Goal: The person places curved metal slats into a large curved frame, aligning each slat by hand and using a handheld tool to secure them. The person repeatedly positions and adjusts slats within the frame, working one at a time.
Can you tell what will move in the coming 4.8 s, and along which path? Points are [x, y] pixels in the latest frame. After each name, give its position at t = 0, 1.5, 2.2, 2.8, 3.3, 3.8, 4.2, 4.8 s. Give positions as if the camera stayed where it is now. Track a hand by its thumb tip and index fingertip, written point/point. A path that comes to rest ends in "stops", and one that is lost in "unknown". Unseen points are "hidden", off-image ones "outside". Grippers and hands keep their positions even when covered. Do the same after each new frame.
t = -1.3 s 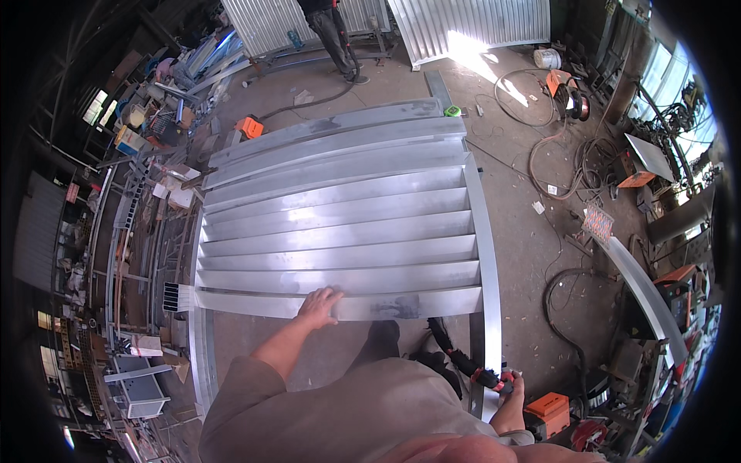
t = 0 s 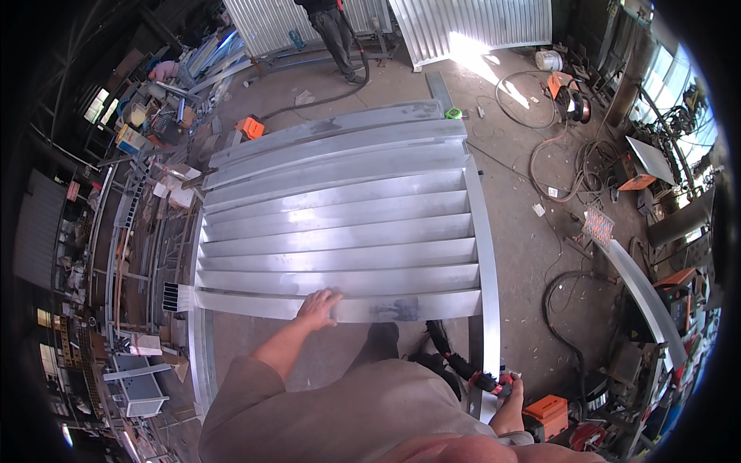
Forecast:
handheld welding gun with red-wrapped grip: [504, 383] [503, 383] [504, 381] [504, 381] [509, 379] [574, 362] [589, 366] [546, 325]
right hand: [512, 371]/[504, 373] [511, 371]/[503, 372] [511, 370]/[502, 371] [510, 369]/[502, 371] [515, 371]/[508, 372] [562, 370]/[555, 371] [565, 383]/[570, 363] [525, 347]/[541, 332]

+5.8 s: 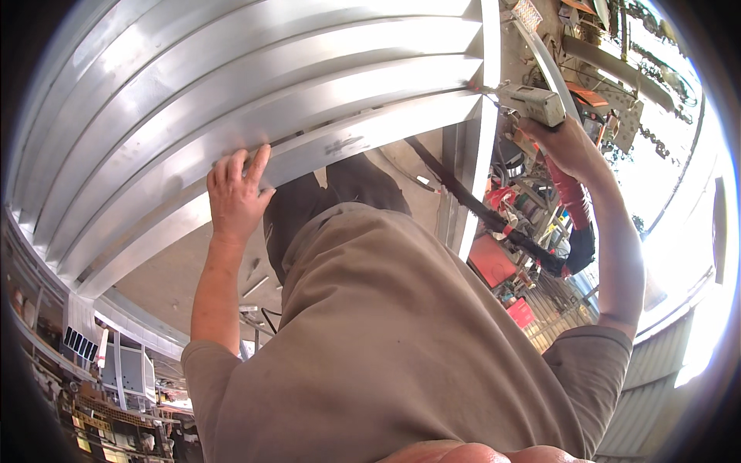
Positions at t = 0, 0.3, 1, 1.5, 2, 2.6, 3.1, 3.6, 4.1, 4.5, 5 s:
handheld welding gun with red-wrapped grip: [534, 108] [520, 103] [496, 96] [488, 94] [493, 94] [574, 142] [532, 167] hidden hidden hidden [477, 216]
right hand: [522, 122]/[529, 125] [515, 119]/[527, 126] [507, 118]/[518, 125] [503, 114]/[517, 122] [508, 116]/[524, 130] [556, 142]/[558, 142] [511, 141]/[504, 143] [476, 141]/[470, 142] [502, 79]/[503, 67] [73, 284]/[56, 258] [43, 284]/[53, 259]

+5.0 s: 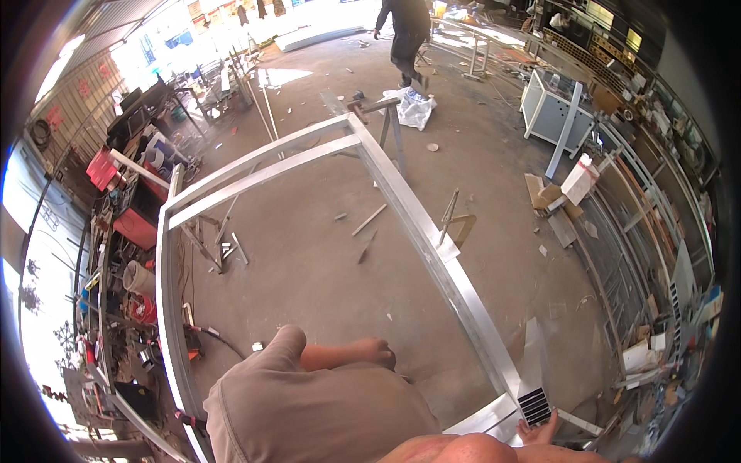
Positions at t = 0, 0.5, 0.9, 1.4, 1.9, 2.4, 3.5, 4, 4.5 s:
long silver metal slat: hidden [543, 379] [557, 424] [445, 462] [320, 428] [352, 433] [304, 456] stops
left hand: [389, 355]/[385, 345] [424, 351]/[424, 341] [499, 409]/[505, 409] [552, 415]/[549, 428] [379, 419]/[375, 424] [412, 423]/[407, 420] [353, 441]/[366, 456] [353, 442]/[364, 456] [351, 442]/[361, 457]
right hand: [557, 409]/[536, 413] [561, 439]/[552, 437] outside outside [188, 436]/[201, 437] [217, 451]/[230, 451] [232, 458]/[245, 458] [232, 458]/[245, 457] [226, 451]/[229, 445]

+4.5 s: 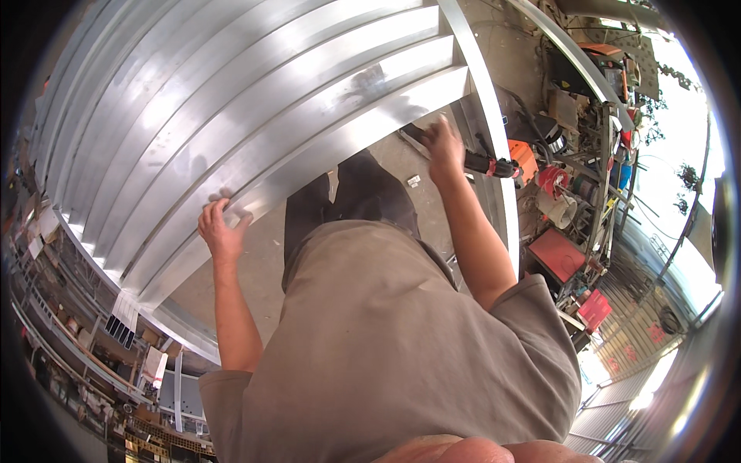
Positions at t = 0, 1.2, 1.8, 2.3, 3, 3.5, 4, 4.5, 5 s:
handheld welding gun with red-wrapped grip: [508, 169] [623, 187] [685, 175] [601, 84] [490, 43] [478, 43] [472, 44] stops
right hand: [443, 119]/[438, 120] [609, 183]/[602, 177] [697, 204]/[675, 136] [581, 107]/[581, 77] [491, 65]/[507, 69] [483, 66]/[497, 67] [473, 69]/[490, 67] stops

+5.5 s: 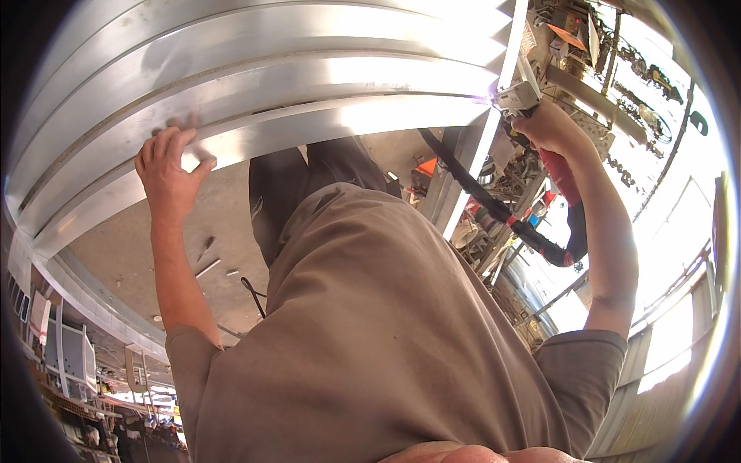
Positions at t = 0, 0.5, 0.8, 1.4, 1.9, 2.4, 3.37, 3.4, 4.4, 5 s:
handheld welding gun with red-wrapped grip: [519, 98] [523, 103] [577, 135] [498, 180] [456, 176] hidden hidden hidden hidden [452, 241]
long silver metal slat: [278, 131] [275, 131] [273, 131] [219, 79] stops
long silver metal slat: hidden hidden hidden hidden hidden hidden hidden hidden [119, 304] [265, 190]
right hand: [516, 122]/[525, 129] [522, 128]/[530, 133] [559, 156]/[560, 156] [491, 185]/[489, 185] [446, 170]/[441, 173] [464, 189]/[465, 186] unknown

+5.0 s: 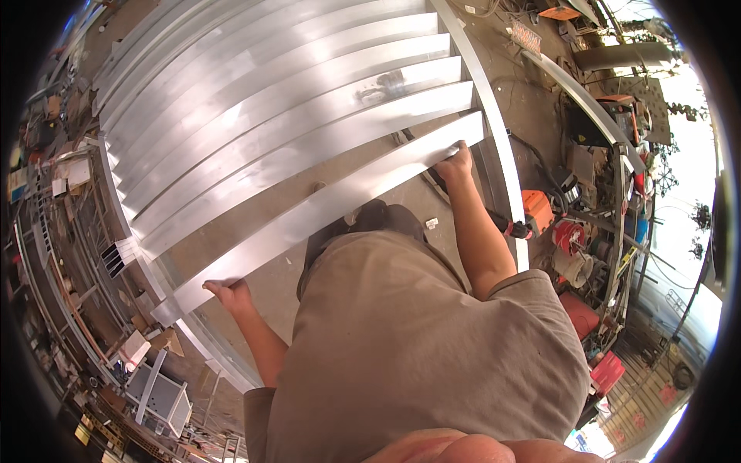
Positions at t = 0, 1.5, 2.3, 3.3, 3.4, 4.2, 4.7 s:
long silver metal slat: [324, 208] [305, 200] [300, 201] [300, 210] [298, 210] [301, 213] [315, 205]
left hand: [201, 286]/[208, 268] [217, 241]/[224, 238] [222, 240]/[226, 238] [225, 248]/[225, 248] [223, 248]/[222, 248] [229, 248]/[234, 246] [227, 246]/[232, 247]
right hand: [462, 139]/[447, 136] [466, 139]/[455, 132] [467, 140]/[454, 134] [472, 144]/[466, 145] [472, 142]/[467, 143] [461, 149]/[450, 151] [459, 151]/[447, 153]

